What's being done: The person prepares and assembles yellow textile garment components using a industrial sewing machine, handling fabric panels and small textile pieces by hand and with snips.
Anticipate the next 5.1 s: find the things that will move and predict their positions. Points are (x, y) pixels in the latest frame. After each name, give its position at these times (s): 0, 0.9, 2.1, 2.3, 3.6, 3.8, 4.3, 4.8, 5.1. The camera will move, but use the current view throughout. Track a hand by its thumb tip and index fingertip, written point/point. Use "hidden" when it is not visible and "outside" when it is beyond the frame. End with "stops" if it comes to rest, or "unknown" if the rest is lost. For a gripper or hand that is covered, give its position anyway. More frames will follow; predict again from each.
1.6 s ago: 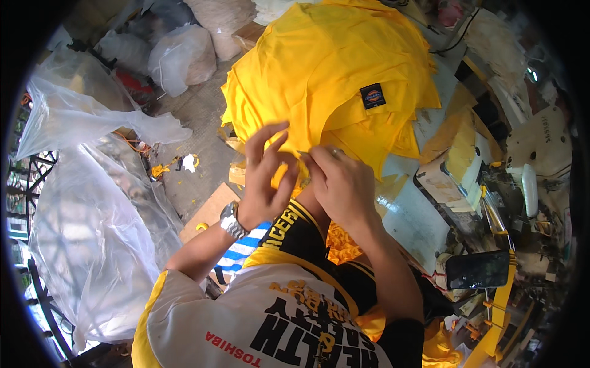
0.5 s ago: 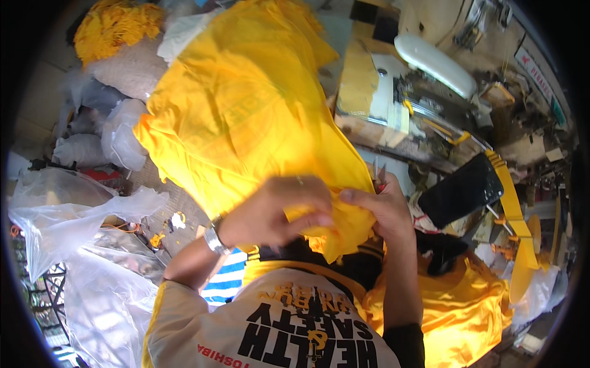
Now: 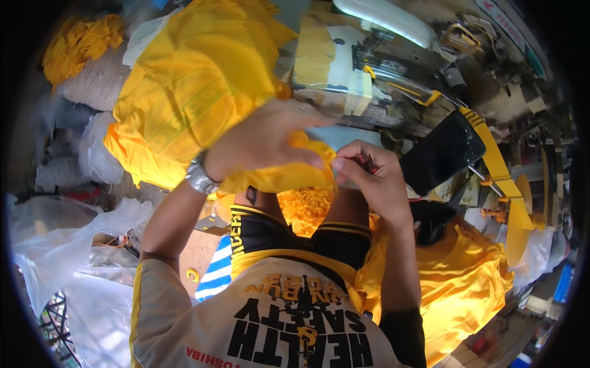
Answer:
yellow sleeveless Dickies shirt: (226, 115) (220, 115) (209, 115) (204, 116) (194, 107) (176, 106) (273, 145) (266, 107) (274, 106)
small red-handled thread snips: (368, 163) hidden (348, 158) (348, 160) (239, 131) (247, 117) (373, 205) (385, 212) (383, 193)
left hand: (324, 148)/(321, 137) (327, 170)/(319, 164) (309, 117)/(299, 108) (311, 148)/(312, 136) outside unknown
right hand: (340, 162)/(341, 163) (346, 161)/(346, 160) (320, 152)/(324, 152) (323, 152)/(324, 152) (213, 128)/(230, 121) (210, 118)/(219, 117) (347, 201)/(343, 204) (366, 210)/(355, 203) (368, 196)/(359, 193)

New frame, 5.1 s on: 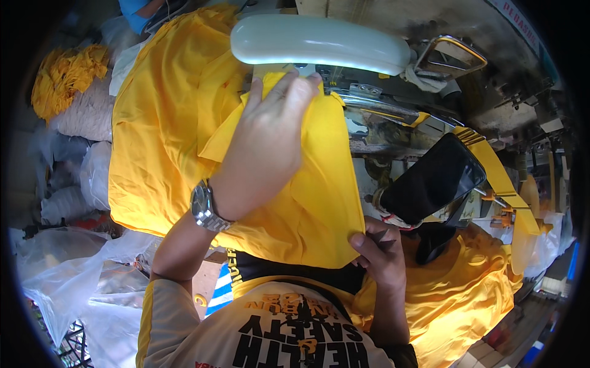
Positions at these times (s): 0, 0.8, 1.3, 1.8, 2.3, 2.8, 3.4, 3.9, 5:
yellow sleeveless Dickies shirt: (235, 156) (258, 154) (227, 145) (251, 168) (253, 137) (240, 109) (233, 176) (233, 158) (247, 140)
small red-handled thread snips: (367, 229) (355, 173) (360, 172) (361, 178) (366, 181) (362, 161) (364, 190) (365, 141) (353, 174)
left hand: (290, 117)/(317, 84) (232, 168)/(226, 156) (310, 156)/(327, 138) (311, 106)/(313, 91) (309, 70)/(311, 51) (240, 157)/(237, 153) (295, 117)/(294, 88) (268, 90)/(274, 79) (253, 225)/(262, 219)
right hand: (350, 235)/(340, 231) (317, 170)/(316, 153) (328, 165)/(326, 167) (328, 168)/(332, 173) (334, 168)/(337, 169) (334, 147)/(332, 156) (336, 183)/(342, 183) (326, 145)/(328, 111) (326, 160)/(334, 173)

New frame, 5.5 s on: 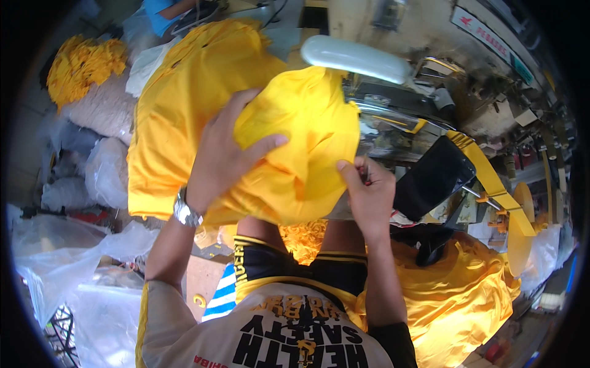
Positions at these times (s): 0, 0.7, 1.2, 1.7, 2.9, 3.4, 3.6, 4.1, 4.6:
yellow sleeveless Dickies shirt: (272, 156) (274, 165) (289, 165) (288, 149) (292, 138) (282, 114) (277, 108) (234, 112) (224, 105)
small red-handled thread snips: (363, 174) (365, 178) (372, 205) (374, 184) (376, 182) (379, 176) (380, 171) (381, 156) (363, 163)
left hand: (281, 129)/(261, 103) (225, 229)/(237, 196) (258, 203)/(260, 158) (265, 186)/(253, 153) (251, 145)/(240, 124) (222, 86)/(227, 69) (206, 71)/(209, 49) (331, 169)/(351, 151) (326, 129)/(336, 118)
right hand: (343, 163)/(350, 175) (340, 177)/(341, 182) (343, 198)/(340, 203) (348, 172)/(339, 179) (347, 169)/(346, 173) (347, 168)/(345, 171) (346, 163)/(347, 165) (354, 144)/(368, 132) (347, 152)/(354, 121)

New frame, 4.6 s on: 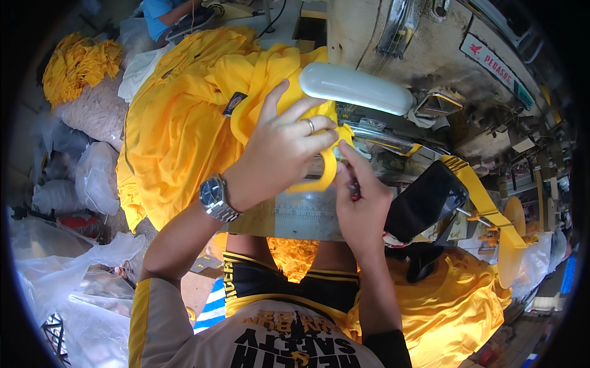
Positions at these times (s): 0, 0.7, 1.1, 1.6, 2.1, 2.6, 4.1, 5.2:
yellow sleeveless Dickies shirt: (212, 124) (191, 131) (203, 164) (204, 178) (224, 200) (200, 189) (220, 227) (247, 248)
small red-handled thread snips: (354, 186) (341, 203) (335, 134) (308, 149) (282, 164) (260, 177) (338, 227) (342, 214)
left hand: (316, 151)/(327, 140) (284, 117)/(286, 100) (301, 199)/(296, 198) (331, 254)/(328, 250) (107, 76)/(106, 57) (243, 235)/(225, 229) (294, 218)/(299, 197) (303, 189)/(303, 176)
right hand: (338, 174)/(346, 143) (329, 208)/(343, 192) (323, 136)/(342, 135) (301, 139)/(323, 138) (301, 240)/(292, 223) (242, 190)/(244, 186) (310, 232)/(322, 208) (306, 213)/(314, 187)

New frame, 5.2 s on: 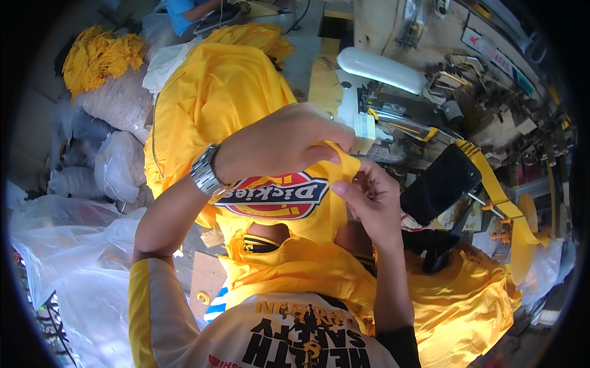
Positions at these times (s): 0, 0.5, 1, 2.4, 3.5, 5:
yellow sleeveless Dickies shirt: (277, 216) (284, 207) (310, 199) (319, 183) (319, 171) (295, 158)
small red-handled thread snips: (367, 189) (362, 194) (388, 198) (392, 173) (384, 179) (387, 174)
left hand: (334, 162)/(333, 151) (340, 132)/(335, 125) (356, 113)/(361, 108) (260, 136)/(256, 125) (245, 57)/(250, 38) (260, 132)/(259, 111)
right hand: (334, 186)/(342, 163) (340, 183)/(339, 186) (368, 186)/(366, 205) (368, 163)/(365, 170) (360, 168)/(363, 172) (364, 161)/(366, 165)

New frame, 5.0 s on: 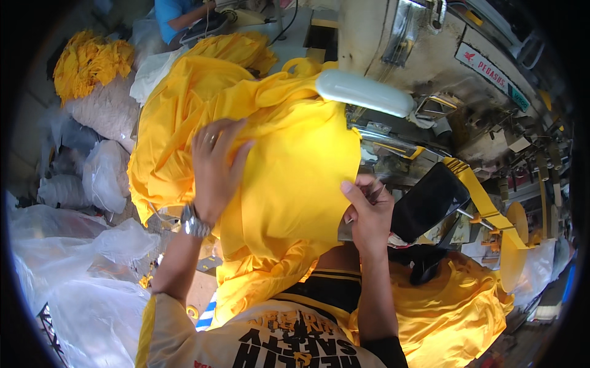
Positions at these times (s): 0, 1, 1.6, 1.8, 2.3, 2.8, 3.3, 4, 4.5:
yellow sleeveless Dickies shirt: (277, 179) (279, 166) (264, 147) (253, 145) (239, 143) (222, 143) (193, 158) (145, 157) (200, 145)
small red-handled thread snips: (372, 194) (368, 207) (367, 196) (372, 187) (360, 183) (349, 198) (318, 194) (269, 188) (471, 204)
left hand: (241, 153)/(239, 131) (221, 110)/(216, 102) (333, 218)/(342, 191) (312, 180)/(332, 168) (325, 142)/(341, 142) (306, 112)/(313, 95) (295, 193)/(308, 173) (57, 72)/(56, 62) (390, 184)/(400, 175)
right hand: (347, 181)/(349, 184) (345, 198)/(345, 199) (343, 186)/(356, 178) (347, 177)/(362, 169) (347, 174)/(355, 148) (339, 200)/(352, 186) (324, 129)/(335, 128) (269, 183)/(262, 147) (463, 193)/(455, 196)

